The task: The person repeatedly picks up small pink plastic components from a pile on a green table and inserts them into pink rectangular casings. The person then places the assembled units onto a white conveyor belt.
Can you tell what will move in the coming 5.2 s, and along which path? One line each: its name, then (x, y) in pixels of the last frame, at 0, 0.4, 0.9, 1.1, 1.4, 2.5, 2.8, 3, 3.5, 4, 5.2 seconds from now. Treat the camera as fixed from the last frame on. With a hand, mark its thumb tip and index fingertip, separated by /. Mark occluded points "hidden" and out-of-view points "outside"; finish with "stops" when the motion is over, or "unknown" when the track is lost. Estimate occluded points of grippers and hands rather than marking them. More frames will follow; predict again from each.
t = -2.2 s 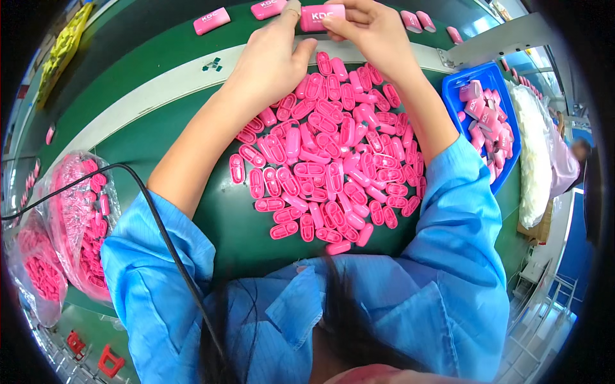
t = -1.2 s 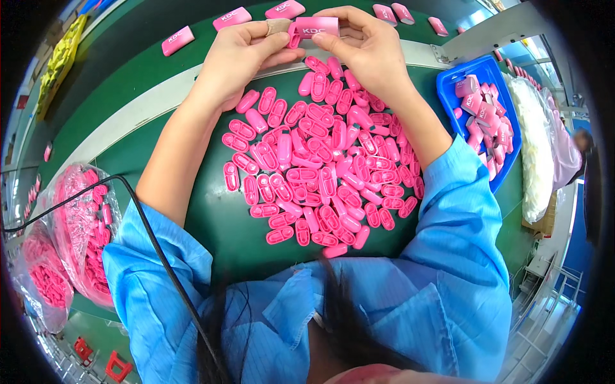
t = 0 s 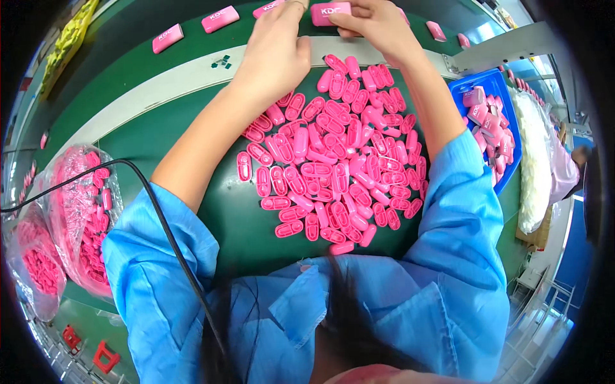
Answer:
pink KDC casing: (331, 13) (265, 12) stops
pink KDC casing: hidden (373, 18) (338, 30) (340, 30) (337, 29) (309, 13) stops
pink KDC casing: hidden hidden hidden hidden hidden (374, 24) (358, 26) (358, 29) (367, 30) (370, 35) (344, 36)
small pink oval cap: hidden (329, 59) (309, 25) (314, 25) (313, 25) hidden hidden hidden hidden hidden hidden
small pink oval cap: hidden hidden hidden hidden hidden (343, 75) (336, 49) (323, 52) (325, 53) (308, 19) (320, 33)
small pink oval cap: hidden hidden hidden hidden hidden (357, 76) (349, 47) (336, 45) (341, 48) (343, 55) (341, 65)
left hand: (307, 32)/(311, 3) (328, 63)/(331, 46) (306, 30)/(312, 22) (310, 31)/(315, 23) (313, 38)/(313, 21) (340, 74)/(351, 62) (331, 58)/(336, 40) (328, 56)/(332, 36) (325, 57)/(328, 40) (306, 30)/(311, 28) (318, 41)/(318, 29)
right hand: (331, 19)/(328, 7) (364, 13)/(371, 18) (336, 38)/(331, 25) (340, 36)/(336, 20) (340, 37)/(336, 19) (366, 27)/(367, 21) (351, 30)/(344, 22) (341, 44)/(337, 28) (340, 47)/(343, 27) (348, 48)/(350, 35) (338, 42)/(334, 27)

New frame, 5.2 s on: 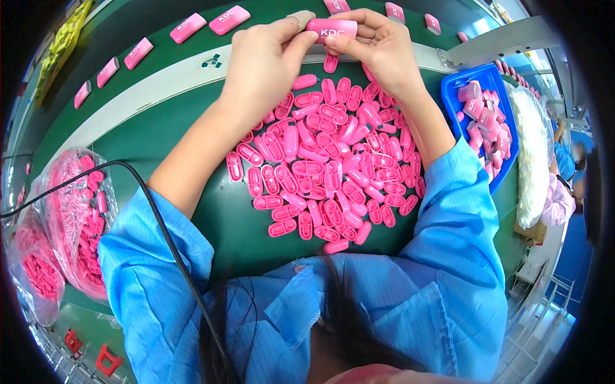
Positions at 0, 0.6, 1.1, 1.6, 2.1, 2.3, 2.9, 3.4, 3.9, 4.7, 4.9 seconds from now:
pink KDC casing: (332, 32) (286, 5) stops
pink KDC casing: (336, 5) (327, 6) (331, 25) (335, 32) (335, 26) (333, 27) (332, 27) (329, 24) (260, 16) stops
pink KDC casing: hidden hidden hidden hidden hidden hidden hidden hidden (316, 4) (331, 28) (327, 32)
small pink oval cap: (331, 62) (331, 62) (302, 26) (309, 26) (306, 18) (308, 18) (308, 23) (305, 21) hidden hidden hidden
small pink oval cap: (304, 82) (304, 82) (304, 82) (304, 82) (304, 82) (304, 82) (304, 82) (304, 82) (307, 80) (306, 26) (303, 32)
left hand: (308, 38)/(308, 26) (323, 42)/(317, 38) (303, 33)/(304, 19) (308, 35)/(313, 26) (302, 24)/(311, 18) (307, 26)/(310, 18) (312, 35)/(308, 21) (308, 39)/(295, 17) (309, 85)/(306, 68) (303, 37)/(304, 30) (300, 39)/(300, 27)
right hand: (329, 39)/(325, 24) outside (337, 27)/(332, 18) (340, 37)/(335, 27) (340, 34)/(337, 22) (338, 35)/(335, 22) (339, 38)/(338, 22) (332, 33)/(331, 15) outside (336, 37)/(333, 22) (334, 40)/(329, 22)

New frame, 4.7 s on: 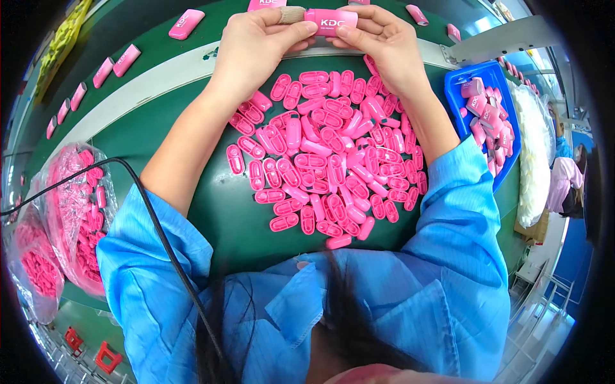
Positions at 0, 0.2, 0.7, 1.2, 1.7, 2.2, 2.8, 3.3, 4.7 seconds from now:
pink KDC casing: (334, 22) (330, 25) (295, 5) (285, 5) stops
pink KDC casing: hidden hidden hidden (335, 14) (337, 30) (337, 28) (308, 2) (239, 11) (239, 11)
pink KDC casing: hidden hidden hidden hidden hidden hidden hidden (375, 6) (341, 25)
small pink oval cap: hidden hidden hidden (314, 41) (305, 21) (311, 24) hidden hidden hidden
small pink oval cap: hidden hidden hidden hidden hidden hidden hidden (328, 31) (319, 21)
left hand: (305, 31)/(307, 24) (303, 33)/(302, 21) (303, 47)/(297, 29) (317, 45)/(320, 28) (304, 31)/(299, 10) (307, 36)/(308, 19) (280, 63)/(283, 37) (325, 37)/(328, 21) (319, 37)/(310, 9)
right hand: (339, 31)/(336, 17) (337, 34)/(332, 16) outside (340, 13)/(339, 0) (337, 35)/(329, 23) (338, 36)/(333, 19) outside (362, 15)/(365, 0) (340, 28)/(339, 18)

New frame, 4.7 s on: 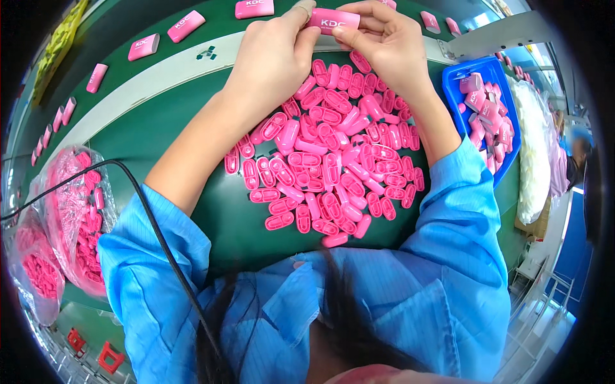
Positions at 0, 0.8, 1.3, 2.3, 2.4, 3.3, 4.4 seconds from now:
pink KDC casing: (334, 22) (152, 39) stops
pink KDC casing: hidden (368, 10) (346, 26) (350, 8) (349, 4) (229, 15) (229, 15)
pink KDC casing: hidden hidden hidden hidden hidden (360, 28) (344, 10)
small pink oval cap: hidden (303, 35) (316, 16) (334, 11) hidden hidden hidden
small pink oval cap: hidden hidden hidden hidden hidden (334, 27) (324, 9)
left hand: (312, 34)/(303, 7) (302, 44)/(304, 28) (314, 18)/(310, 5) (334, 16)/(329, 2) (346, 36)/(336, 23) (333, 30)/(332, 13) (316, 27)/outside
right hand: (334, 25)/(333, 15) (367, 8)/(366, 3) (346, 31)/(344, 15) (352, 9)/outside outside (359, 26)/(352, 16) (348, 16)/(349, 2)

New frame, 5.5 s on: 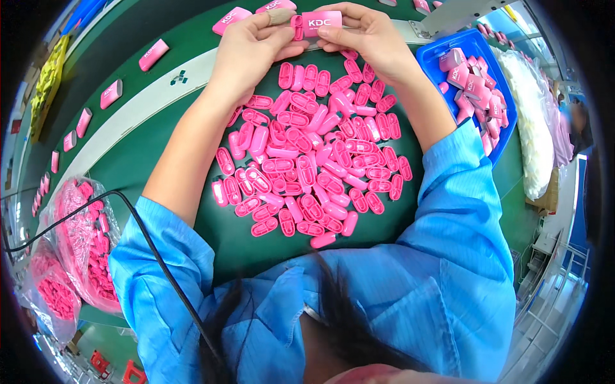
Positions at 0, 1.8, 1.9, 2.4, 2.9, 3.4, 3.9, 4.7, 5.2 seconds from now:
pink KDC casing: (322, 24) (313, 4) stops
pink KDC casing: hidden (364, 2) (362, 1) (319, 25) (311, 29) (313, 28) (310, 1) (291, 3) (291, 3)
small pink oval cap: hidden (293, 77) (293, 68) (287, 24) (290, 27) (293, 27) hidden hidden hidden
small pink oval cap: hidden hidden hidden hidden hidden hidden (314, 53) (315, 51) (293, 30)
left hand: (290, 33)/(293, 16) (287, 77)/(297, 57) (287, 72)/(295, 52) (286, 34)/(287, 19) (289, 37)/(286, 19) (299, 51)/(285, 20) (244, 54)/(239, 28) (315, 50)/(304, 37) (297, 28)/(292, 25)
right hand: (319, 31)/(310, 20) outside outside (317, 29)/(310, 21) (316, 32)/(307, 22) (317, 31)/(310, 19) outside (337, 20)/(333, 17) (331, 0)/outside

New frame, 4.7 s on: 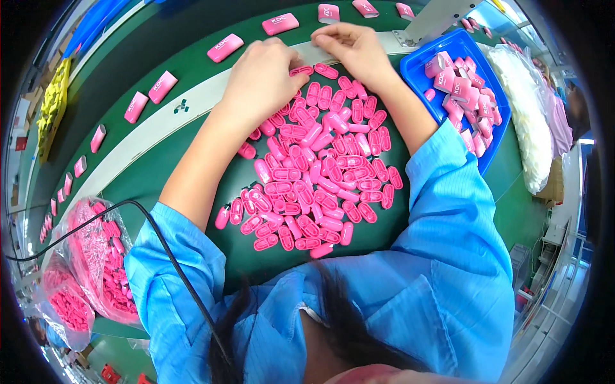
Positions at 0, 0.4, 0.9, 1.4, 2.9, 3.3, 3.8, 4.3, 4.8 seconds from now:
pink KDC casing: (329, 13) (321, 19) (294, 33) (296, 42) (283, 27) stops
pink KDC casing: (365, 8) (365, 8) (365, 8) hidden (321, 11) (315, 25) (296, 45) (294, 46) (296, 21)
small pink oval cap: (301, 72) (278, 55) (262, 35) (272, 42) hidden hidden hidden hidden hidden
small pink oval cap: hidden hidden hidden hidden (275, 90) (275, 53) (265, 44) (274, 48) hidden
left hand: (303, 70)/(292, 58) (283, 52)/(279, 47) (265, 43)/(271, 32) (274, 51)/(275, 36) (275, 93)/(266, 76) (278, 56)/(279, 41) (268, 49)/(272, 37) (275, 63)/(260, 45) (298, 76)/(276, 74)
right hand: (322, 37)/(319, 34) (316, 17)/(322, 10) (298, 38)/(289, 30) (297, 47)/(289, 44) (323, 1)/outside (313, 23)/(325, 14) (297, 53)/(288, 39) (296, 53)/(290, 37) (307, 13)/(311, 1)

